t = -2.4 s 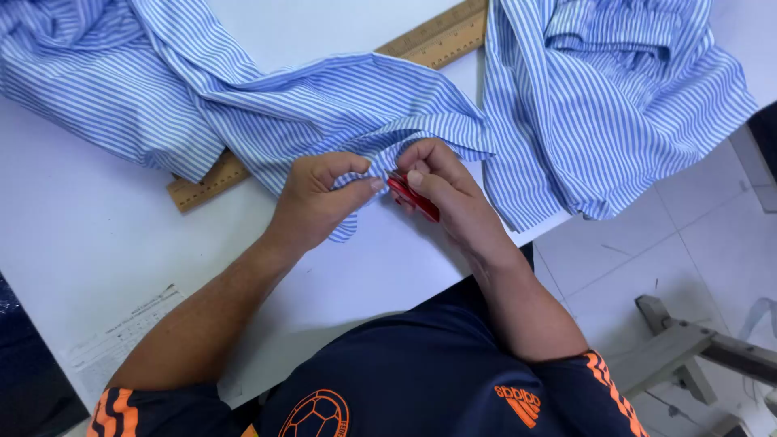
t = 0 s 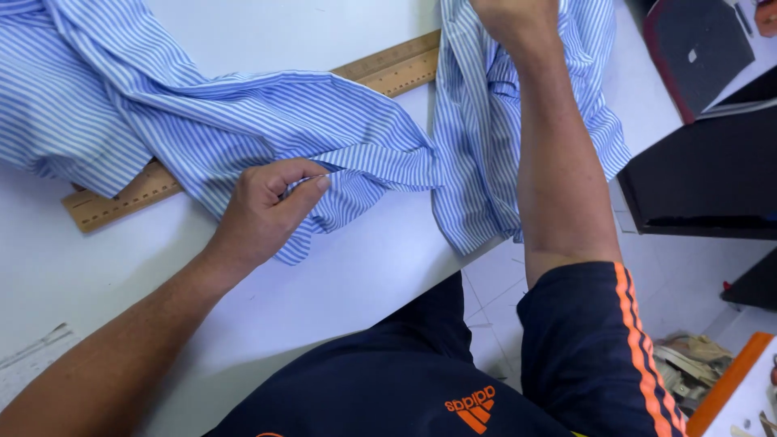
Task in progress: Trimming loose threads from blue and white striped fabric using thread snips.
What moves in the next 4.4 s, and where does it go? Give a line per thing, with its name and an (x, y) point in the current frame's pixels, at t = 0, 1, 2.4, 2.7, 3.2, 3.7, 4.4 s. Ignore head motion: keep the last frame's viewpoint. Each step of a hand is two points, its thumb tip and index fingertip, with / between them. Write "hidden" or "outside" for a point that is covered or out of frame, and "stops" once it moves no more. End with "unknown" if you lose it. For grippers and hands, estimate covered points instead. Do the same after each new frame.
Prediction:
red thread snips: hidden hidden (366, 200) (386, 188) (402, 174) (383, 192) (358, 227)
blue and white striped garment: (188, 121) (183, 143) (204, 153) (200, 153) (204, 155) (189, 168) (180, 163)
left hand: (322, 178)/(335, 187) (324, 178)/(338, 183) (287, 185)/(281, 208) (287, 185)/(288, 208) (295, 210)/(311, 212) (326, 218)/(317, 213) (328, 212)/(330, 216)

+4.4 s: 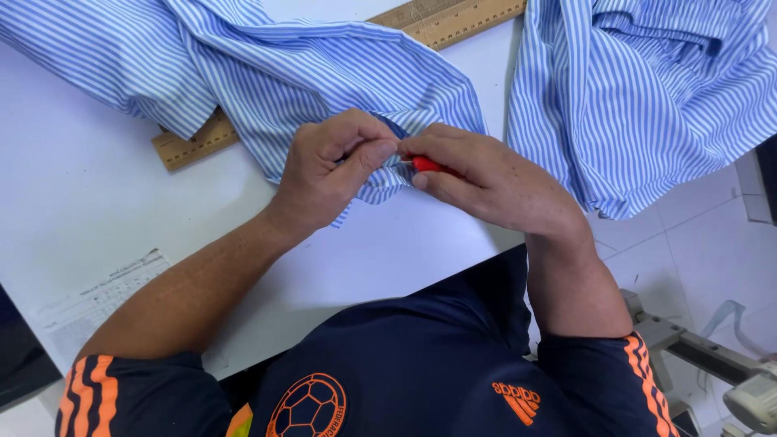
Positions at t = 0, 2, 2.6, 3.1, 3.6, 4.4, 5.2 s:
red thread snips: (424, 164) hidden hidden (523, 33) (477, 125) (413, 162) (409, 163)
blue and white striped garment: (243, 73) (277, 33) (258, 37) (221, 46) (219, 58) (217, 64) (223, 64)
left hand: (392, 144)/(394, 148) (415, 182)/(435, 136) (394, 155)/(411, 144) (358, 94)/(367, 107) (375, 137)/(378, 136) (369, 138)/(382, 137) (369, 138)/(384, 139)

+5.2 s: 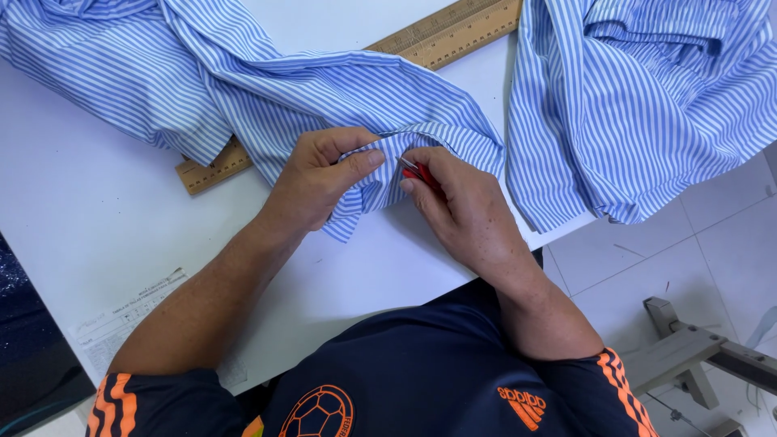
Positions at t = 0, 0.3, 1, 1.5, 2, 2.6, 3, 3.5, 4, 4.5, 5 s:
left hand: (382, 154)/(397, 154) (381, 155)/(395, 154) (383, 155)/(398, 158) (383, 156)/(396, 160) (384, 157)/(397, 162) (395, 160)/(404, 170) (383, 150)/(393, 149) (380, 155)/(395, 148) (380, 158)/(395, 146) (380, 161)/(395, 150) (392, 167)/(394, 165)
right hand: (406, 178)/(404, 159) (407, 176)/(402, 157) (409, 177)/(403, 158) (409, 175)/(402, 158) (409, 176)/(402, 157) (416, 176)/(421, 156) (407, 178)/(405, 150) stops

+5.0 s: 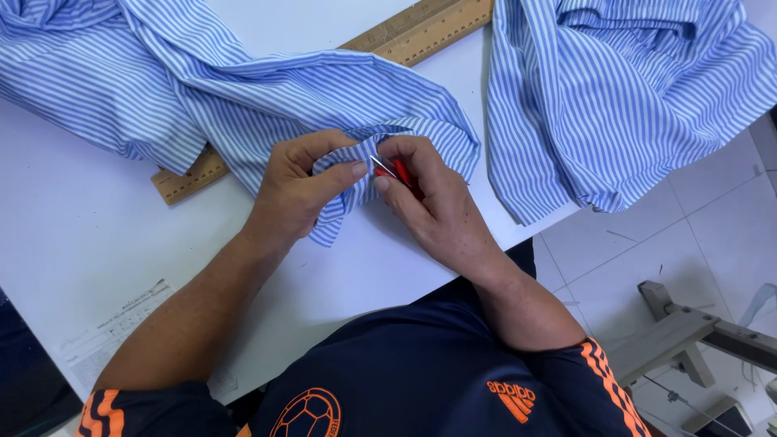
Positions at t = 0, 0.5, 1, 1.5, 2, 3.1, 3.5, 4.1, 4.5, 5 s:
red thread snips: (396, 172) (395, 181) (406, 207) (402, 176) (401, 173) (401, 184) (402, 181) (411, 174) (406, 175) (406, 171)
left hand: (368, 167)/(369, 165) (372, 169)/(368, 175) (364, 168)/(364, 171) (365, 169)/(374, 156) (370, 169)/(380, 158) (374, 171)/(378, 181) (374, 169)/(375, 181) (367, 166)/(376, 148) (359, 151)/(368, 148) (356, 147)/(367, 154)
right hand: (381, 180)/(378, 153) (384, 183)/(380, 154) (393, 178)/(387, 155) (390, 183)/(385, 154) (389, 179)/(384, 152) (393, 180)/(391, 150) (396, 180)/(393, 152) (399, 180)/(394, 154) (393, 177)/(386, 146) (396, 176)/(389, 148)

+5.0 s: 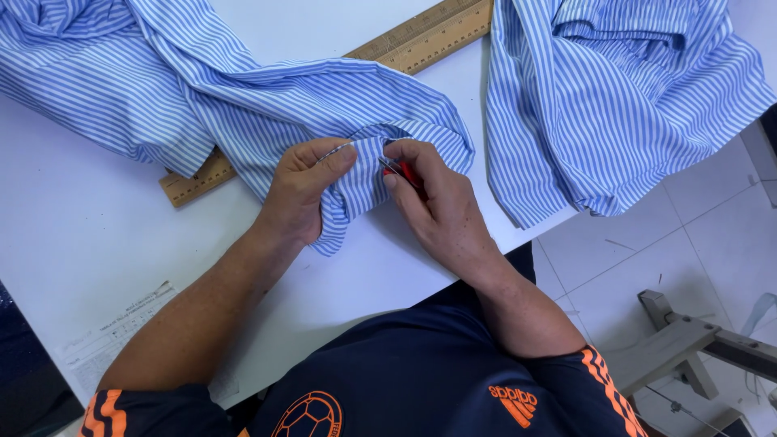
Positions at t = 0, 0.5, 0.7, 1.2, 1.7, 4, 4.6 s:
red thread snips: (404, 172) (406, 173) (407, 172) (402, 177) (408, 190) hidden (447, 148)
left hand: (356, 150)/(367, 156) (363, 151)/(369, 163) (372, 165)/(373, 167) (377, 173)/(375, 177) (385, 177)/(374, 188) (359, 156)/(369, 147) (367, 169)/(370, 152)
right hand: (395, 177)/(388, 150) (394, 176)/(388, 151) (395, 176)/(390, 152) (394, 173)/(393, 151) (411, 172)/(396, 153) outside (401, 149)/(395, 144)

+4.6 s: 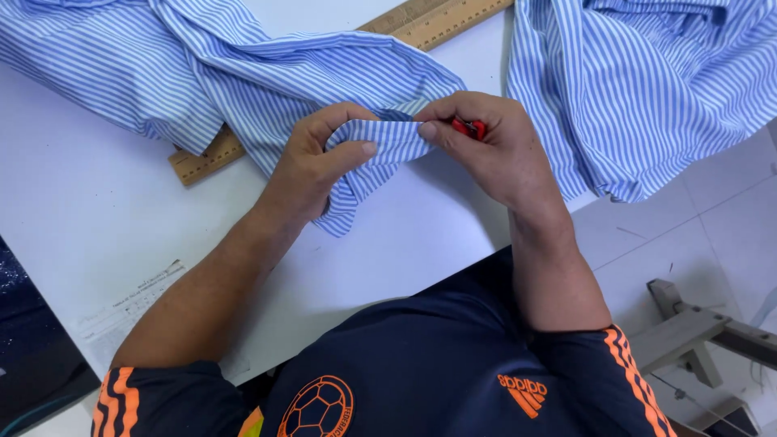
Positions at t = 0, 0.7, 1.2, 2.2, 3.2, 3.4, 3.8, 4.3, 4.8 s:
red thread snips: (469, 127) (463, 168) (414, 172) (416, 170) (424, 163) stops
left hand: (383, 149)/(387, 130) (384, 156)/(384, 144) (388, 160)/(388, 155) (392, 157)/(386, 156) (387, 147)/(385, 130) (385, 148)/(385, 130) (389, 151)/(390, 136) (391, 154)/(395, 148) (387, 154)/(391, 156)
right hand: (418, 129)/(412, 123) (435, 165)/(442, 152) (396, 175)/(394, 162) (395, 176)/(400, 162) (402, 170)/(409, 140) (405, 170)/(410, 142) (404, 167)/(409, 141) (404, 165)/(408, 144) (404, 171)/(409, 149)

